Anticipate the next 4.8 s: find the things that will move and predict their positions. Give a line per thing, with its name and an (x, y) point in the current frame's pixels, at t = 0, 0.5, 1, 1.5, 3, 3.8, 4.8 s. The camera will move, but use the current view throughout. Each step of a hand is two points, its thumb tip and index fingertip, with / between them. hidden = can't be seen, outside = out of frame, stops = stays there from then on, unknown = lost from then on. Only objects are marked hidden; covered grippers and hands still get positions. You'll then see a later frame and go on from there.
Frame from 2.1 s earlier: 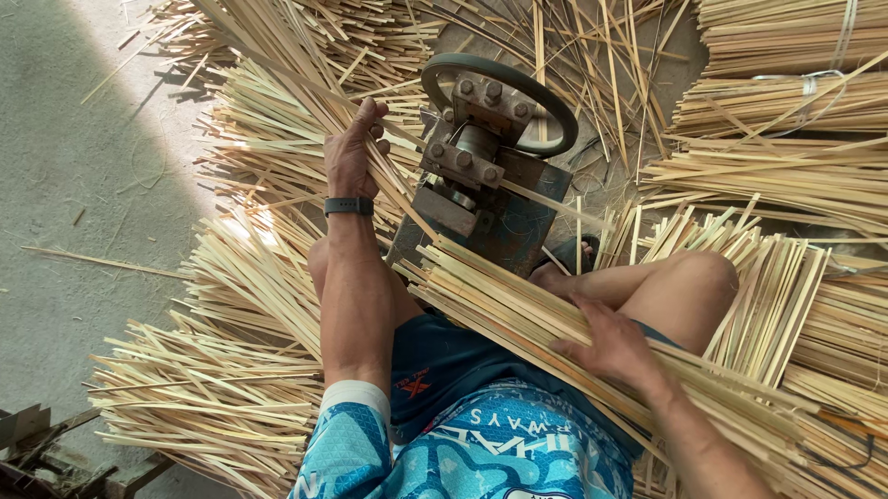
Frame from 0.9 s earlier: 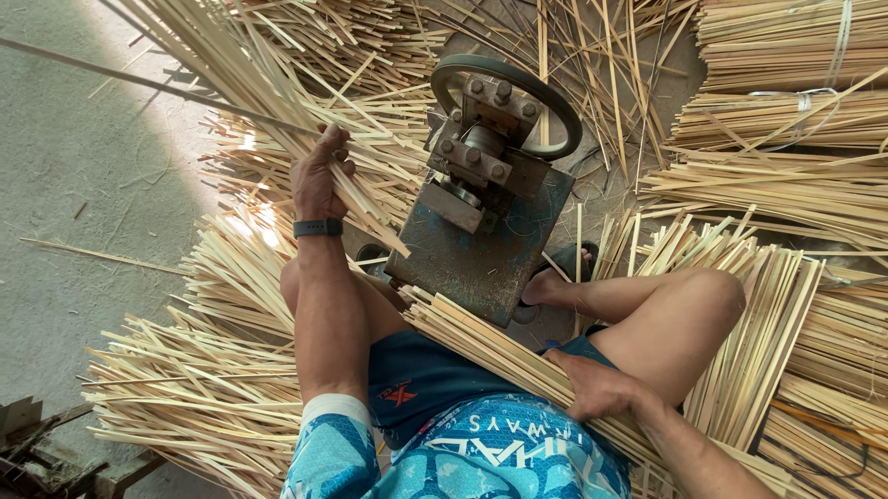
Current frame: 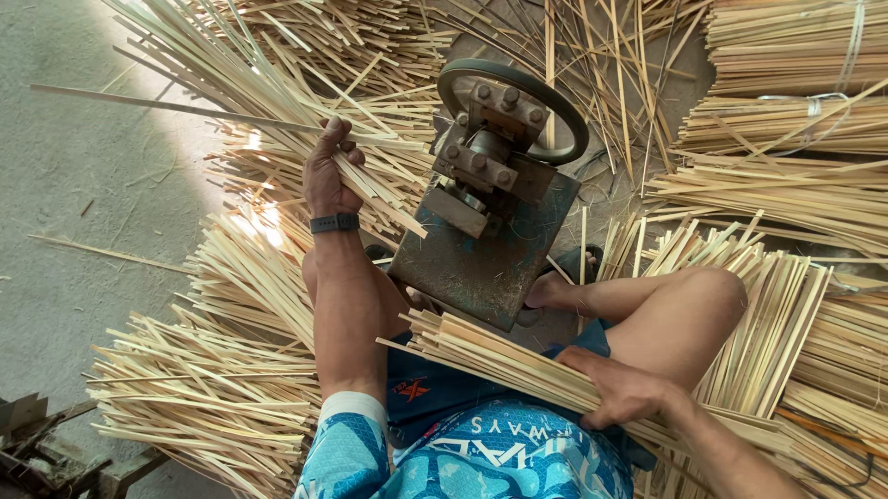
bundle of bamboo strips: (271, 104) (271, 104) (251, 107) (282, 101) (301, 77) (322, 79) (268, 71)
large bundle of bamboo strips: (604, 395) (591, 402) (623, 346) (637, 353) (645, 351) stops
single bamboo strip: (222, 115) (222, 113) (208, 124) (253, 114) (242, 61) (667, 256) hidden
left hand: (331, 124)/(328, 118) (332, 131)/(328, 124) (313, 128)/(307, 123) (329, 112)/(334, 113) (346, 98)/(353, 104) (387, 118)/(367, 113) (330, 95)/(336, 105)
right hand: (591, 429)/(553, 370) (580, 434)/(538, 384) (609, 369)/(569, 314) (610, 326)/(617, 318) (642, 316)/(641, 293) (624, 242)/(633, 242) (705, 279)/(707, 276)

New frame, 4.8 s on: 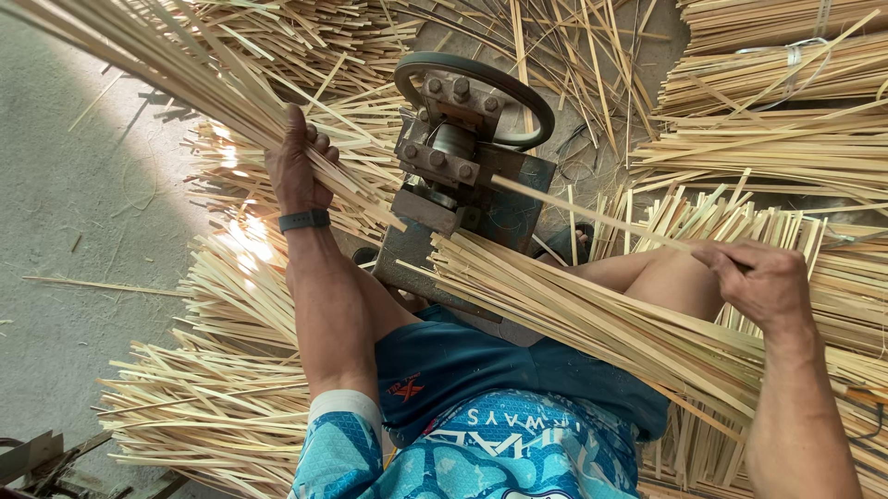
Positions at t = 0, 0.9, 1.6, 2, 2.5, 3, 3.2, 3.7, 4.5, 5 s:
bundle of bamboo strips: (229, 94) (276, 104) (296, 95) (260, 86) (289, 91) (279, 90) (235, 89) (286, 99) (244, 95) (289, 96)
single bamboo strip: hidden hidden hidden hidden (578, 211) (647, 292) (679, 285) hidden hidden hidden
left hand: (293, 111)/(303, 120) (304, 103)/(319, 110) (345, 108)/(349, 109) (301, 101)/(314, 111) (345, 112)/(351, 113) (327, 106)/(336, 108) (297, 106)/(305, 113) (350, 118)/(342, 119) (292, 112)/(305, 116) (347, 117)/(339, 106)
right hand: (692, 253)/(695, 250) (684, 256)/(684, 257) (597, 285)/(601, 284) (655, 245)/(656, 245) (612, 239)/(629, 217) (636, 291)/(639, 281) (677, 280)/(682, 275) (627, 237)/(631, 229) (673, 276)/(673, 271) (588, 257)/(593, 241)

